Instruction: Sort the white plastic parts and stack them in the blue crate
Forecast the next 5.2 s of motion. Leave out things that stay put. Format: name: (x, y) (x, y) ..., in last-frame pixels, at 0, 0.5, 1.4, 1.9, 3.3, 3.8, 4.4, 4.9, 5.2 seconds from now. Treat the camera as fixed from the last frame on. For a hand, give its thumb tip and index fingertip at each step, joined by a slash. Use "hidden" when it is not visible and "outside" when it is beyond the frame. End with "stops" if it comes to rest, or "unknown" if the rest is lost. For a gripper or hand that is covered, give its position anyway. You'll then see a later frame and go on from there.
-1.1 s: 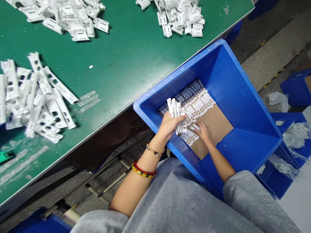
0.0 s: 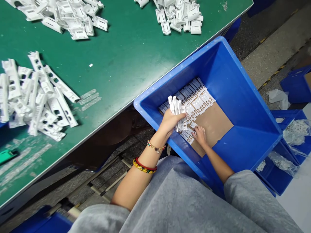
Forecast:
white slotted plastic strip: hidden hidden hidden hidden (211, 113) (201, 121) stops
left hand: (188, 115)/(182, 111) (189, 115)/(182, 111) (188, 112)/(181, 107) (190, 112)/(182, 106) (192, 115)/(186, 112) (194, 118)/(186, 114) stops
right hand: (192, 132)/(192, 132) (191, 134)/(190, 133) (194, 138)/(192, 137) (186, 139)/(184, 138) (200, 118)/(200, 118) (201, 124)/(198, 124) stops

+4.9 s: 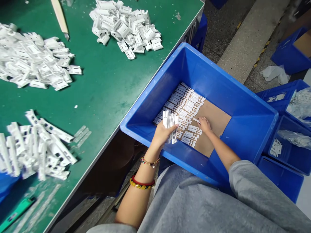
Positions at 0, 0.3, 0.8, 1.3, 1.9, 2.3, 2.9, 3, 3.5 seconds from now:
bunch of white plastic strips: (170, 124) (170, 124) (170, 124) (161, 122) (167, 123) (168, 123) (172, 126) (171, 125) (169, 124)
white slotted plastic strip: (196, 120) (196, 122) (195, 119) (190, 133) stops
white slotted plastic strip: hidden hidden hidden (191, 118) (193, 124) (194, 125) (195, 124) (195, 128) (195, 128)
left hand: (180, 125)/(174, 121) (180, 125)/(174, 121) (179, 125)/(174, 121) (175, 119)/(173, 119) (180, 123)/(176, 123) (180, 123)/(176, 123) (181, 128)/(176, 126) (182, 128)/(177, 125) (180, 122)/(173, 124)
right hand: (199, 122)/(197, 121) (199, 122)/(197, 122) (192, 118)/(190, 119) (200, 112)/(197, 111) (195, 124)/(195, 124) (197, 125)/(197, 125) (197, 122)/(196, 122) (191, 119)/(188, 118) (205, 112)/(202, 109)

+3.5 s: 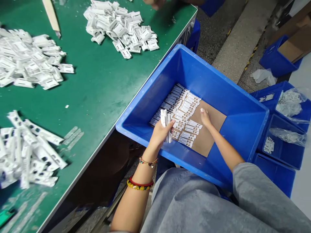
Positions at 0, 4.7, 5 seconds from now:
left hand: (177, 121)/(170, 123) (171, 124)/(171, 123) (173, 123)/(174, 123)
right hand: (201, 112)/(198, 110) (198, 118)/(196, 116) (197, 116)/(195, 114)

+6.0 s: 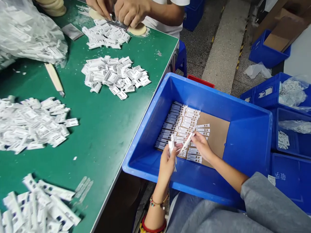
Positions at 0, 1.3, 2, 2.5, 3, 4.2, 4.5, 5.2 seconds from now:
bunch of white plastic strips: (172, 149) (172, 148) (175, 152) (180, 154) (183, 151) hidden hidden hidden
white slotted plastic strip: (188, 142) (202, 124) (204, 125) hidden hidden hidden hidden hidden
white slotted plastic strip: hidden hidden (189, 139) (200, 120) (199, 128) hidden hidden hidden
left hand: (177, 146)/(178, 143) (177, 146)/(177, 142) (177, 145)/(177, 142) (181, 148)/(177, 143) (184, 149)/(180, 148) (179, 145)/(180, 145) (183, 144)/(185, 144) outside
right hand: (191, 137)/(189, 135) (203, 125)/(202, 124) (193, 129)/(187, 128) (199, 121)/(199, 120) (189, 150)/(185, 151) (200, 126)/(206, 118) (201, 126)/(207, 119) (123, 169)/(122, 151)

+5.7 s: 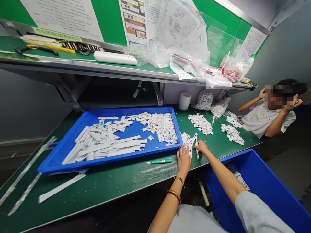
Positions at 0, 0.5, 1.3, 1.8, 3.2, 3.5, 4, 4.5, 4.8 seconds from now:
handful of white slotted plastic parts: (196, 146) (199, 149) (200, 148) (203, 141) (188, 134) (189, 133) (191, 134) (189, 135) (193, 133)
white slotted plastic strip: hidden hidden hidden hidden hidden hidden hidden (189, 124) (183, 126)
left hand: (189, 155)/(189, 146) (198, 156)/(197, 146) (196, 148)/(198, 147) (191, 155)/(193, 148) (193, 154)/(194, 146) (189, 153)/(193, 147) (186, 134)/(187, 136) (187, 127)/(185, 130) (184, 130)/(183, 136)
right hand: (196, 147)/(197, 145) (198, 141)/(198, 144) (205, 154)/(200, 145) (201, 141)/(197, 139) (184, 139)/(188, 139) (186, 137)/(189, 137) (188, 138)/(189, 138) (187, 140)/(189, 139) (189, 131)/(189, 133)

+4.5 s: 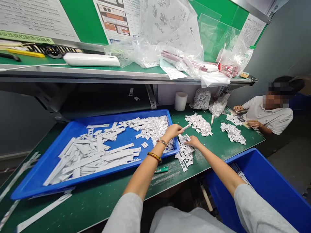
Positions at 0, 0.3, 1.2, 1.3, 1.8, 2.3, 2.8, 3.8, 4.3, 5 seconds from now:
handful of white slotted plastic parts: (187, 138) (190, 135) (183, 137) (183, 137) (196, 136) (182, 133) (191, 131) (208, 144) (202, 146) (212, 153)
white slotted plastic strip: (186, 127) (179, 130) hidden hidden hidden hidden hidden hidden hidden hidden
left hand: (183, 131)/(182, 134) (180, 135)/(180, 140) (185, 158)/(185, 152) (185, 158)/(185, 152) (181, 160)/(183, 158) (181, 162)/(183, 159) (185, 160)/(180, 152) (190, 142)/(187, 140) (184, 135)/(183, 134) (195, 164)/(197, 163)
right hand: (184, 143)/(187, 143) (187, 134)/(186, 136) (183, 145)/(185, 139) (183, 144)/(185, 139) (192, 138)/(194, 136) (180, 139)/(183, 135) (187, 134)/(188, 134) (204, 147)/(208, 143) (197, 147)/(199, 145) (206, 150)/(209, 148)

